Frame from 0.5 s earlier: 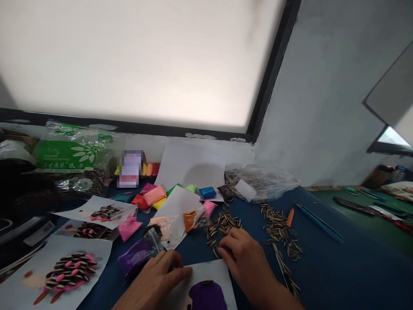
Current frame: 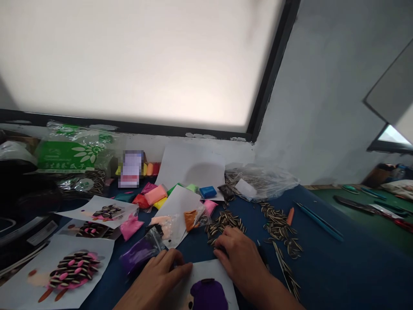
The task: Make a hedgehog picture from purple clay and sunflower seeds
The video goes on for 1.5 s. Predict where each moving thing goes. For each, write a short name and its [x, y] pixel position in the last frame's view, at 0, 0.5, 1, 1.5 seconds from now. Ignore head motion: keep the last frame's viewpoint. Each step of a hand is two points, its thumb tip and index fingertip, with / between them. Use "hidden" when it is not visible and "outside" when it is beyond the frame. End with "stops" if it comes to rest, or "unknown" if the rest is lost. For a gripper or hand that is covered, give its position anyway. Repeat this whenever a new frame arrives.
right hand: [218, 251]/[215, 254] [219, 241]/[213, 245] [225, 248]/[212, 253] [221, 247]/[217, 254]

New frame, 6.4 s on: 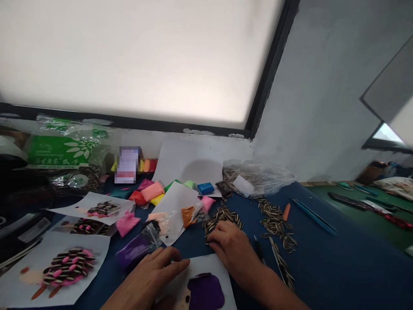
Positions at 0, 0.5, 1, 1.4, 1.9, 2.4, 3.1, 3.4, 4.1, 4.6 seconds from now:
striped sunflower seed: hidden [210, 251] [198, 279] [193, 280] stops
left hand: [157, 297]/[196, 264] [155, 298]/[195, 266] [154, 305]/[192, 271] [153, 305]/[192, 275] [157, 305]/[189, 288] [158, 308]/[191, 290] [165, 304]/[192, 297] [164, 306]/[188, 301] [166, 305]/[191, 287] [159, 309]/[191, 288]
right hand: [213, 243]/[206, 245] [217, 248]/[212, 258] [211, 273]/[204, 286] [208, 277]/[199, 289] [204, 277]/[197, 290] [203, 277]/[199, 289] [198, 278]/[201, 293] [198, 283]/[200, 294] [199, 291]/[199, 295] [209, 274]/[205, 289]

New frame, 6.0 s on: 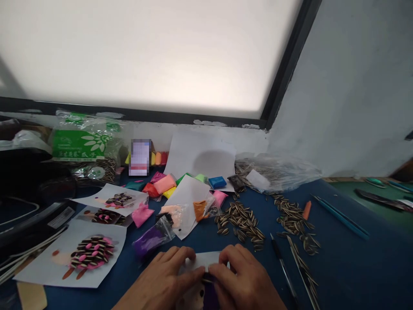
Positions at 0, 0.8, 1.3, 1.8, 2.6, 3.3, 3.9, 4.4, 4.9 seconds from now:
striped sunflower seed: hidden hidden hidden hidden hidden [223, 261] [222, 274] [221, 278] [212, 287]
left hand: [174, 290]/[209, 272] [186, 294]/[209, 272] [186, 295]/[207, 273] [176, 280]/[208, 260] [194, 247]/[207, 251] [192, 248]/[207, 251] [191, 243]/[206, 247] [185, 262]/[199, 265] [183, 273]/[201, 276]
right hand: [220, 269]/[212, 277] [213, 264]/[214, 284] [215, 263]/[216, 282] [240, 244]/[229, 251] [233, 233]/[228, 241] [228, 256]/[221, 267] [231, 272]/[227, 283] [230, 277]/[221, 288] [222, 282]/[217, 296]

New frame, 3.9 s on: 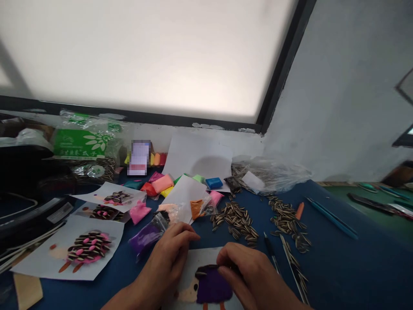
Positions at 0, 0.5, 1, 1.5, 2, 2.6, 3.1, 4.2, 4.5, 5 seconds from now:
striped sunflower seed: [216, 268] [215, 272] [206, 281] [206, 278] [206, 277] [205, 278] [205, 277] [206, 278] [206, 278] hidden
left hand: [186, 238]/[201, 243] [181, 256]/[194, 259] [178, 266]/[196, 269] [176, 271]/[191, 286] [176, 271]/[193, 287] [178, 271]/[195, 287] [177, 272]/[195, 287] [190, 277]/[202, 258] [193, 285]/[202, 258] [199, 297]/[203, 260]
right hand: [224, 266]/[221, 276] [223, 270]/[215, 280] [215, 275]/[211, 289] [220, 272]/[215, 290] [214, 275]/[215, 288] [214, 277]/[214, 288] [212, 273]/[214, 288] [219, 233]/[214, 235] [222, 229]/[217, 234] [219, 274]/[213, 285]

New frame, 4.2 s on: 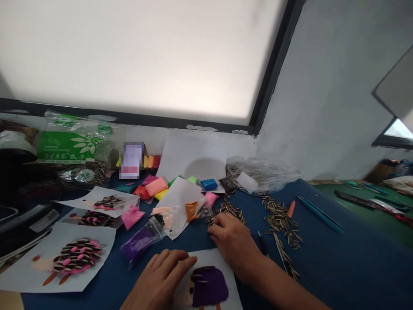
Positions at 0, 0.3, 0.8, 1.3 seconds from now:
striped sunflower seed: hidden hidden [205, 279] [201, 288]
left hand: [185, 281]/[198, 260] [189, 289]/[198, 261] [195, 301]/[199, 262] [190, 300]/[199, 260]
right hand: [214, 234]/[210, 237] [217, 230]/[213, 235] [214, 275]/[208, 286] [217, 279]/[210, 295]

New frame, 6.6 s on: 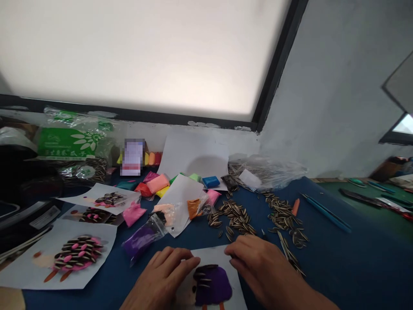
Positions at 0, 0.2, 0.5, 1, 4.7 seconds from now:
striped sunflower seed: [230, 257] [222, 274] [209, 302] [206, 295] [205, 293]
right hand: [235, 256]/[223, 260] [223, 283]/[211, 275] [221, 288]/[215, 300] [213, 279]/[215, 301] [235, 241]/[227, 246]

